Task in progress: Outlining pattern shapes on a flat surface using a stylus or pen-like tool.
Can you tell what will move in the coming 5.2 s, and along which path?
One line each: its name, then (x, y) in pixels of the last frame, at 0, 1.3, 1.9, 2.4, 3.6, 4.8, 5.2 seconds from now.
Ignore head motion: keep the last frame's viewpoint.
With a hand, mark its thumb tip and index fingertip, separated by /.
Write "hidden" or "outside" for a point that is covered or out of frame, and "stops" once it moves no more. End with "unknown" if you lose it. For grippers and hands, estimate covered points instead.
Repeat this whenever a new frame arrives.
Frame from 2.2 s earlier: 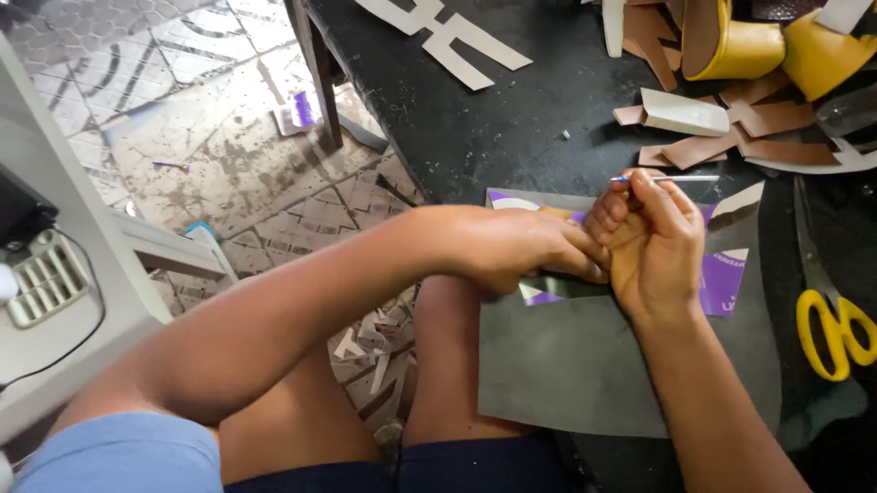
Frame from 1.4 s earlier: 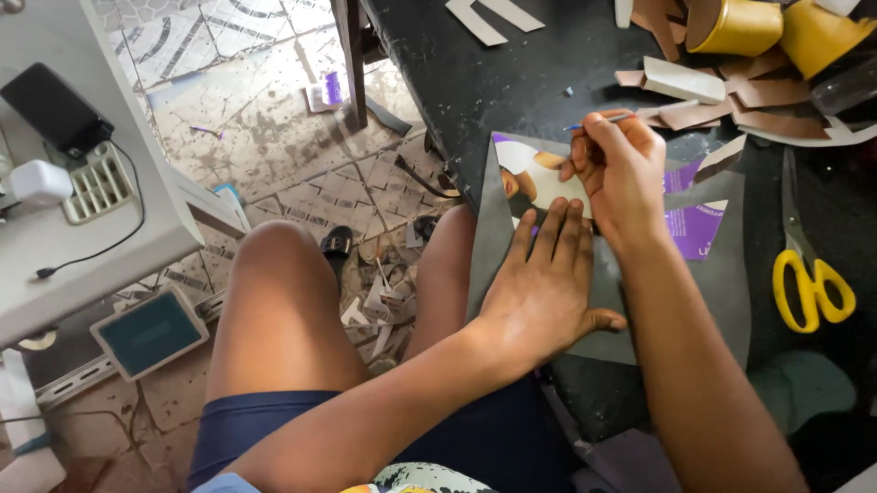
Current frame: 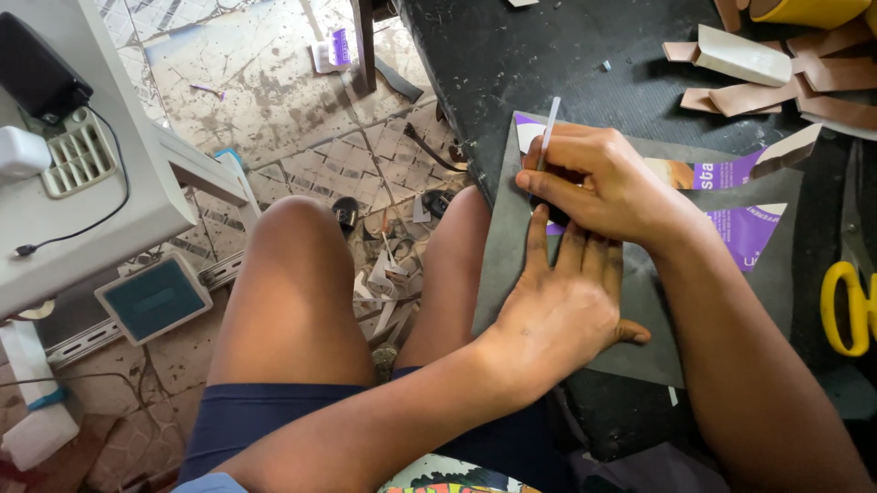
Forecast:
thin translucent pen refill: (544, 148) (536, 117) (542, 112) (544, 98) (561, 82) (554, 111) (550, 131)
right hand: (521, 184)/(536, 176) (523, 143)/(523, 140) (516, 146)/(525, 146) (521, 120)/(521, 120) (527, 105)/(527, 109) (524, 145)/(531, 148) (525, 165)/(533, 159)

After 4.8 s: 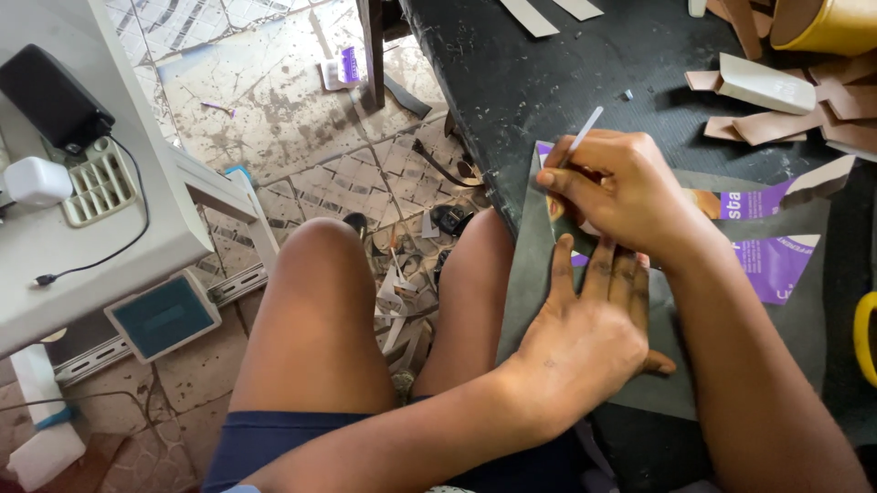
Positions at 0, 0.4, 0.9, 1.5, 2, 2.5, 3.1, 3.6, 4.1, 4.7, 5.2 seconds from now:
thin translucent pen refill: (574, 144) (569, 163) (586, 144) (633, 100) (636, 106) (624, 114) (610, 123) (597, 133) (597, 131) (592, 132) (627, 118)
left hand: (670, 367)/(636, 260) (669, 366)/(630, 263) (673, 371)/(636, 264) (625, 268)/(630, 261) (590, 246)/(599, 204) (595, 247)/(582, 196) (610, 253)/(584, 194) (610, 258)/(579, 202) (615, 257)/(581, 198) (616, 257)/(579, 198) (616, 252)/(582, 190)
right hand: (543, 177)/(549, 179) (544, 197)/(551, 190) (549, 183)/(553, 187) (584, 126)/(579, 145) (613, 106)/(607, 124) (576, 131)/(569, 130) (566, 138)/(560, 142) (565, 145)/(558, 147) (573, 142)/(559, 143) (557, 148)/(557, 149) (576, 133)/(570, 142)

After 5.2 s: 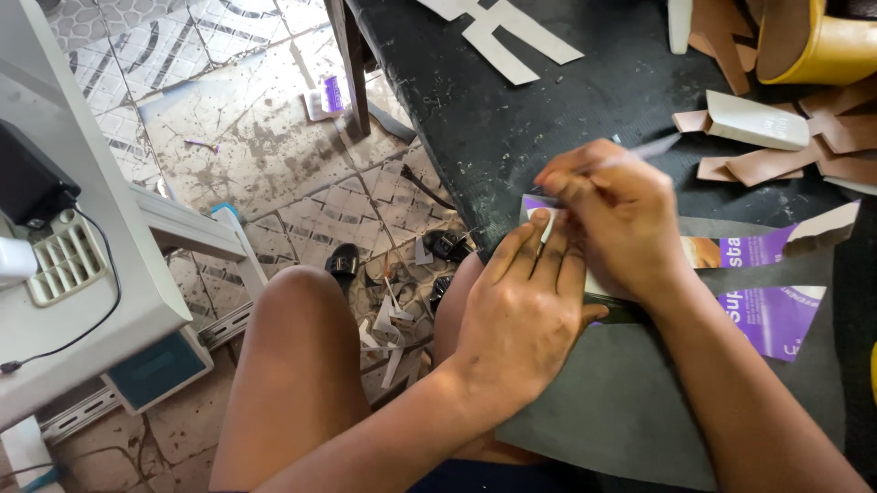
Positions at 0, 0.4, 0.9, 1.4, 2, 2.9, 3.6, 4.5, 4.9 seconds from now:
thin translucent pen refill: (611, 162) (625, 159) (616, 171) (604, 174) (630, 185) (661, 194) (694, 189) (770, 189) (833, 232)
left hand: (607, 307)/(567, 240) (606, 311)/(574, 233) (602, 316)/(577, 239) (609, 320)/(570, 241) (604, 321)/(580, 243) (582, 306)/(612, 242) (626, 336)/(607, 251) (623, 328)/(612, 250) (620, 327)/(611, 249)
right hand: (557, 178)/(552, 187) (575, 180)/(581, 180) (571, 192)/(575, 191) (568, 196)/(568, 189) (591, 208)/(591, 206) (614, 216)/(614, 216) (646, 220)/(647, 221) (732, 188)/(708, 180) (740, 239)/(759, 220)

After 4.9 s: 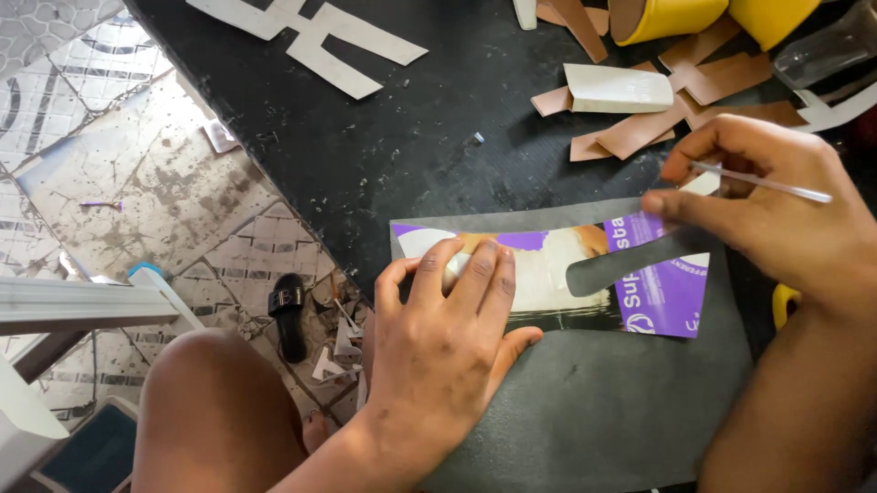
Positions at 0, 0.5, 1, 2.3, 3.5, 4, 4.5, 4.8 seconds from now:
thin translucent pen refill: (747, 178) (728, 191) (735, 189) (764, 183) (763, 179) (767, 182) stops
left hand: (535, 339)/(504, 256) (537, 341)/(506, 258) (534, 341)/(505, 258) (533, 334)/(504, 251) (494, 328)/(529, 272) (489, 327)/(533, 271) (492, 329)/(532, 269) (520, 334)/(555, 299)
right hand: (653, 204)/(670, 179) (648, 226)/(677, 197) (661, 226)/(695, 196) (680, 219)/(722, 186) stops

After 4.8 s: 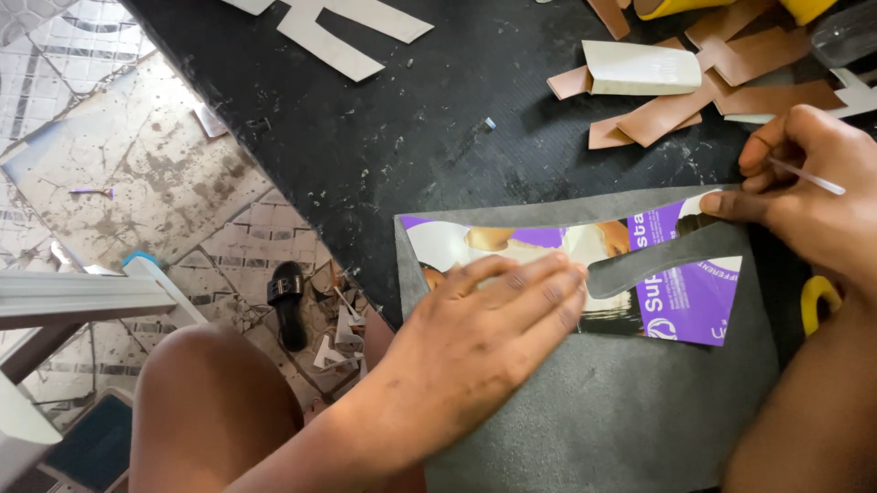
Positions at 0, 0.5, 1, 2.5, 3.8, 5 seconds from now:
thin translucent pen refill: (798, 171) (792, 183) (796, 188) (783, 192) hidden hidden
purple printed card pattern template: (571, 277) (571, 279) (563, 276) (566, 283) (593, 287) (595, 292)
left hand: (538, 333)/(575, 295) (548, 325)/(568, 287) (553, 320)/(565, 280) (563, 312)/(571, 285) stops
right hand: (705, 204)/(751, 169) (706, 205)/(747, 178) (735, 152)/(724, 168) (701, 214)/(725, 190) (736, 207)/(747, 222) (738, 212)/(747, 231)

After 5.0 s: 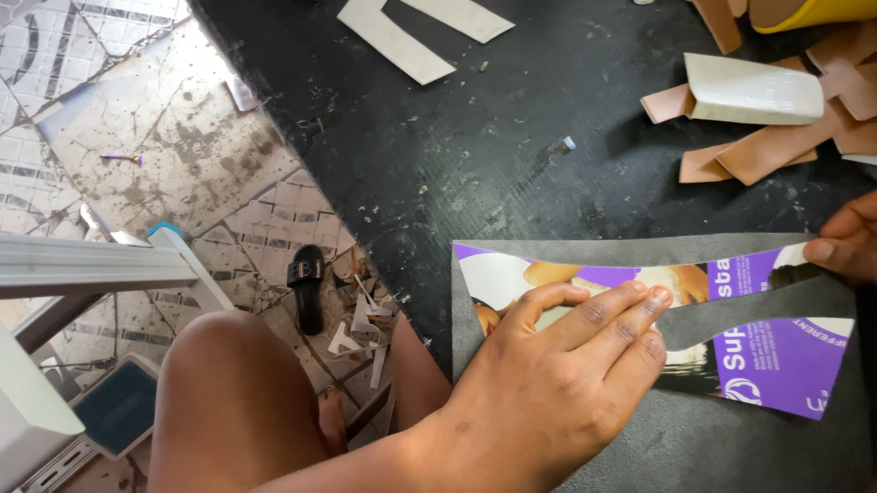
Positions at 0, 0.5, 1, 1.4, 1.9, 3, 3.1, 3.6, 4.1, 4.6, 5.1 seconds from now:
thin translucent pen refill: hidden outside outside outside outside outside outside (683, 220) (646, 228) (666, 227) (739, 217)
left hand: (629, 372)/(641, 341) (628, 371)/(645, 334) (630, 369)/(645, 324) (631, 366)/(643, 327) (628, 374)/(647, 330) (613, 381)/(660, 325) (620, 381)/(662, 324) (633, 384)/(666, 334) (624, 385)/(657, 336) (618, 385)/(662, 329) (626, 380)/(664, 319)
right hand: (804, 245)/(810, 266) (798, 248)/(818, 231) (801, 245)/(820, 229) (802, 244)/(821, 231) (804, 239)/(829, 226) outside/(870, 165) outside/(851, 166) (599, 228)/(596, 234) (577, 243)/(584, 244) (603, 247)/(603, 244) (681, 242)/(667, 244)

